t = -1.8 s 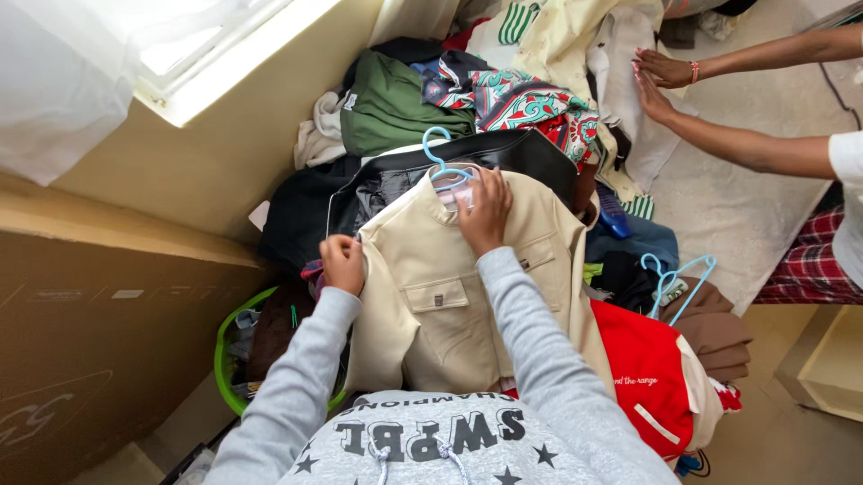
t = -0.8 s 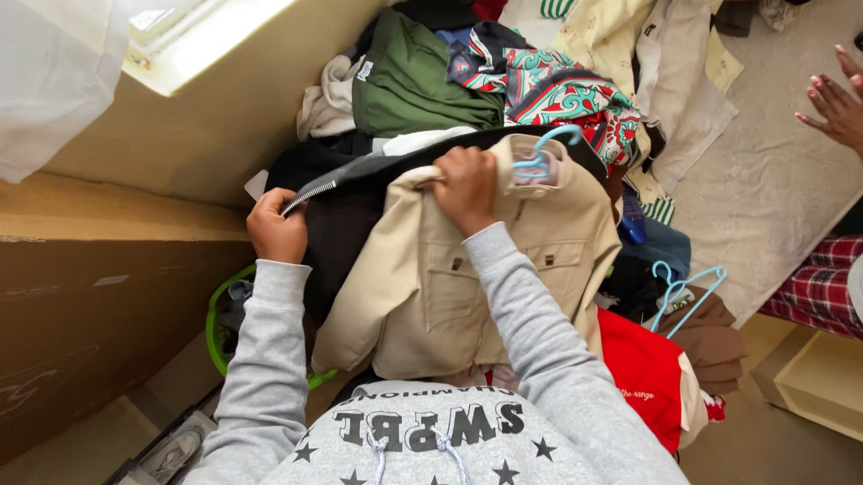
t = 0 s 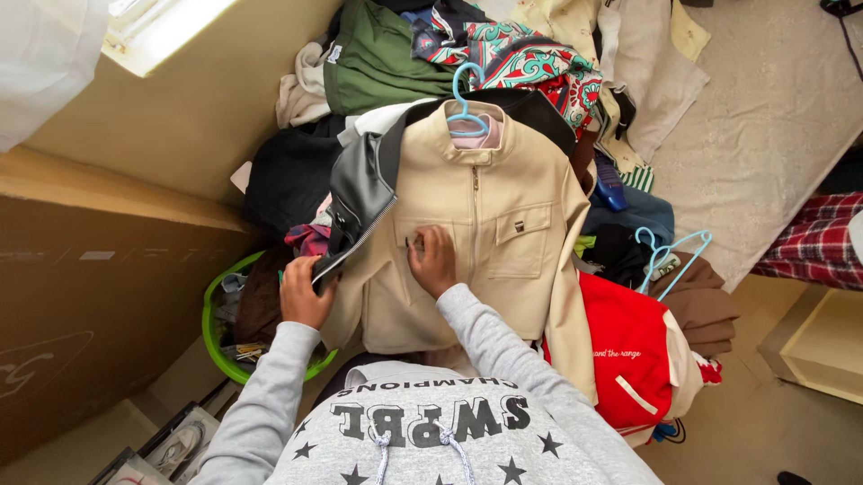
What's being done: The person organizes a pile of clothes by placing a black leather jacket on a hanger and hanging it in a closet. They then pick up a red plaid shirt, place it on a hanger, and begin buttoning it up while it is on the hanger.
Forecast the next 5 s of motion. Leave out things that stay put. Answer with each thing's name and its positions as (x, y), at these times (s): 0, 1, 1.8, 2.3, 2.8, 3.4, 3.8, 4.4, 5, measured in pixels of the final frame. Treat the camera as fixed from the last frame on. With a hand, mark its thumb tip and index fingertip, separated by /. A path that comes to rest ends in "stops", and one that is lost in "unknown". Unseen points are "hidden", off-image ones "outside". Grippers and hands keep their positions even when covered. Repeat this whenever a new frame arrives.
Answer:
black leather jacket: (361, 189) (356, 238) (368, 255) (372, 255) (353, 228) (353, 228) (353, 228) (353, 228) (334, 222)
beige jacket: (472, 229) (484, 249) (486, 267) (488, 285) (514, 292) (497, 245) (479, 230) (483, 221) (475, 240)
left hand: (332, 279)/(317, 259) (363, 381)/(351, 358) (384, 440)/(388, 413) (410, 458)/(421, 431) (483, 422)/(492, 399) (509, 349)/(518, 321) (546, 270)/(573, 254) (517, 231)/(524, 220) (506, 229)/(514, 219)
right hand: (411, 243)/(418, 230) (370, 346)/(365, 323) (427, 331)/(435, 325) (451, 373)/(452, 368) (545, 362)/(557, 356) (550, 273)/(580, 258) (522, 268)/(526, 256) (548, 224)/(554, 201) (547, 197)/(564, 184)

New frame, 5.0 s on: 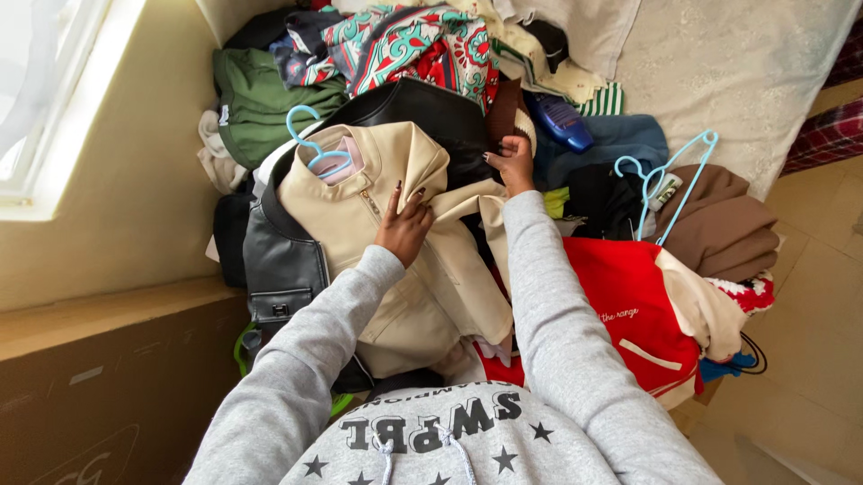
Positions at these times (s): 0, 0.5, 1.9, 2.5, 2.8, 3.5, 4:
black leather jacket: (283, 269) (285, 281) (476, 226) (471, 243) (445, 154) (391, 149) (409, 195)
beige jacket: (391, 249) (396, 275) (405, 297) (380, 272) (373, 251) (368, 256) (328, 262)
left hand: (421, 225)/(427, 210) (396, 235)/(409, 214) (420, 207)/(426, 189) (407, 168)/(402, 141) (412, 175)/(404, 150) (389, 159)/(385, 146) (341, 174)/(333, 149)
right hand: (478, 160)/(495, 135) (508, 205)/(518, 203) (485, 326)/(508, 301) (434, 170)/(451, 141) (440, 143)/(445, 141) (394, 158)/(375, 135) (423, 261)/(430, 233)

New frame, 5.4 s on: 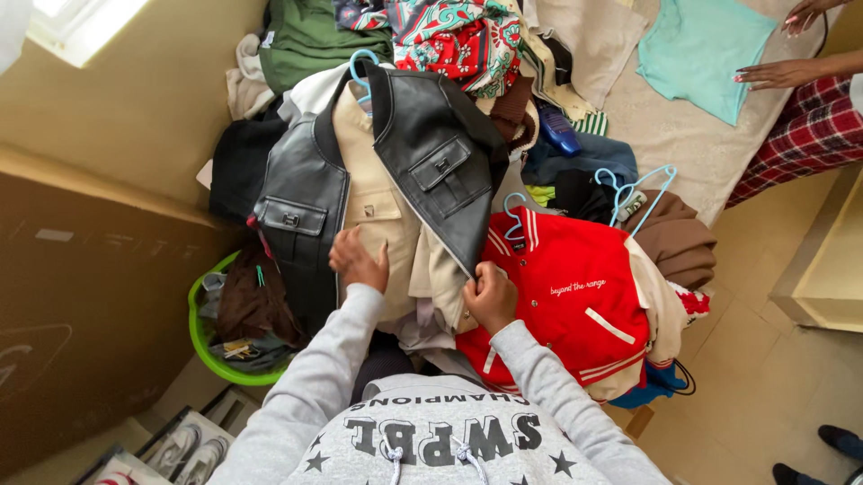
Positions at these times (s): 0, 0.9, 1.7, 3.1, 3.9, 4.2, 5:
black leather jacket: (418, 168) (419, 172) (413, 188) (417, 198) (400, 196) (396, 199) (393, 204)
beige jacket: (382, 222) (379, 249) stops
left hand: (385, 248)/(359, 229) (283, 311)/(275, 297) (320, 313)/(327, 324) (407, 310)/(412, 307) (416, 321)/(419, 321) (420, 321)/(422, 321) (411, 311)/(412, 315)
right hand: (471, 282)/(478, 274) (447, 288)/(453, 287) (483, 269)/(477, 275) (453, 292)/(446, 293) (431, 309)/(423, 307) (419, 307)/(416, 303) (428, 312)/(425, 310)

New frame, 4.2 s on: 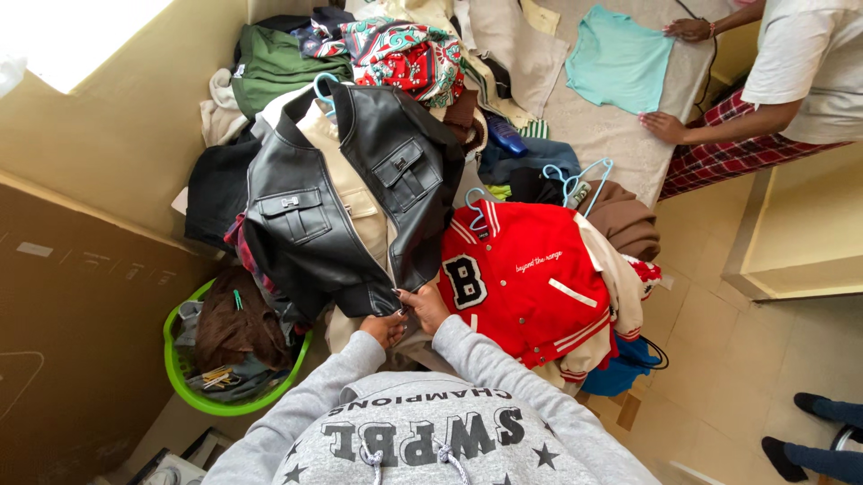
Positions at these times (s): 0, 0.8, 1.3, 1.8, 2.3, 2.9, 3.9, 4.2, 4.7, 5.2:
left hand: (402, 310)/(404, 311) (393, 299)/(394, 304) (399, 292)/(400, 300) (398, 290)/(397, 300) (399, 289)/(397, 301) (400, 287)/(401, 297) (405, 289)/(401, 303) (406, 292)/(404, 306) (405, 297)/(398, 315) (406, 302)/(399, 322)
right hand: (399, 291)/(397, 289) (408, 298)/(406, 298) (409, 294)/(407, 293) (408, 296)/(407, 293) (407, 295)/(405, 294) (411, 293)/(409, 293) (413, 291)/(412, 294) (415, 291)/(415, 295) (412, 299)/(410, 302) (407, 312)/(408, 319)

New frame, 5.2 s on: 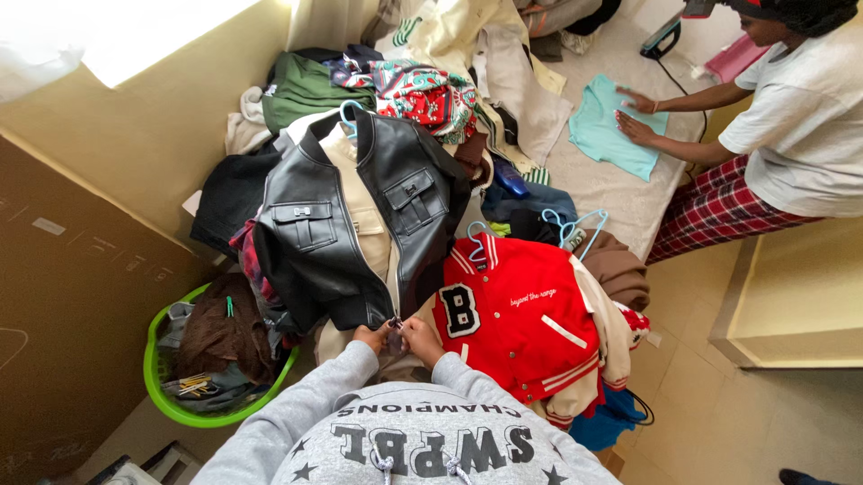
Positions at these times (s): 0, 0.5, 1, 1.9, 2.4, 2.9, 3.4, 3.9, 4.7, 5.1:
black leather jacket: (378, 216) (374, 217) (365, 217) (364, 214) (366, 203) (373, 194) (370, 182) (387, 201) (381, 302) (340, 336)
beige jacket: (367, 222) (367, 222) (367, 222) (367, 222) (367, 222) (367, 222) (363, 125) hidden hidden hidden
light blue plastic hanger: (349, 121) (349, 121) (349, 121) (349, 121) (349, 121) (362, 110) (373, 98) (402, 114) (369, 215) (317, 204)
left hand: (398, 314)/(388, 334) (398, 314)/(391, 328) (393, 325)/(372, 313) (402, 319)/(396, 313) (391, 309)/(393, 303) (306, 153)/(291, 147) (309, 132)/(301, 134) (356, 192)/(347, 182) (305, 265)/(284, 262) (301, 313)/(197, 273)
right hand: (398, 325)/(399, 332) (400, 292)/(397, 300) (400, 301)/(397, 309) (384, 194)/(380, 205) (369, 132)/(364, 147) (365, 125)/(369, 114) (371, 114)/(377, 112) (389, 130)/(395, 126) (362, 229)/(364, 228) (319, 227)/(312, 230)

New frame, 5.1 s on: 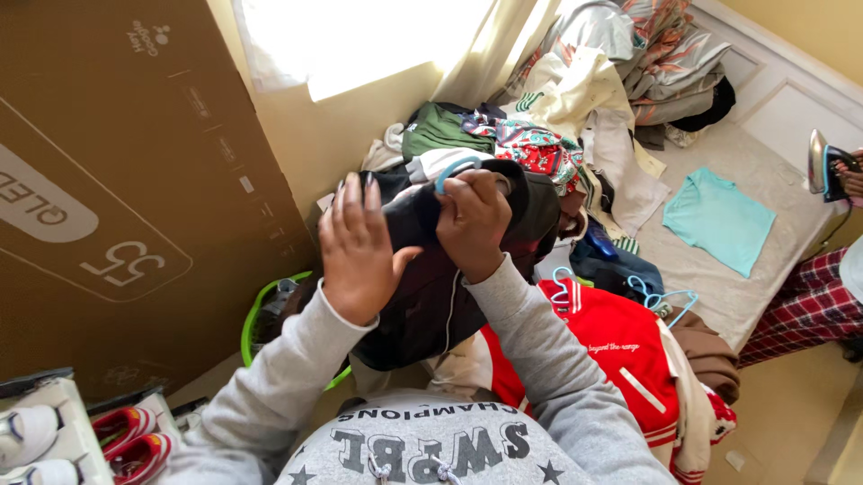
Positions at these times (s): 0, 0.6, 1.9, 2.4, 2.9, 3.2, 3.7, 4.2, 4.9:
black leather jacket: (438, 276) (387, 288) (429, 286) (448, 254) (468, 232) (466, 229) (464, 217) stops
beige jacket: hidden (414, 205) (485, 237) (449, 195) (453, 186) (461, 174) (472, 164) (467, 156) (474, 167)
light blue plastic hanger: (454, 172) (384, 186) (456, 179) (418, 121) (432, 105) (439, 96) (464, 126) (460, 124) (473, 114)
left hand: (417, 251)/(376, 189) (387, 197)/(385, 187) (451, 135)/(463, 129) (386, 27)/(401, 63) unknown
right hand: (447, 193)/(446, 189) (505, 180)/(509, 165) (515, 273)/(540, 227) (557, 298)/(574, 266) (652, 309)/(646, 302) (660, 288)/(658, 277) (589, 225)/(593, 222) (563, 196)/(569, 195) (523, 226)/(533, 221)

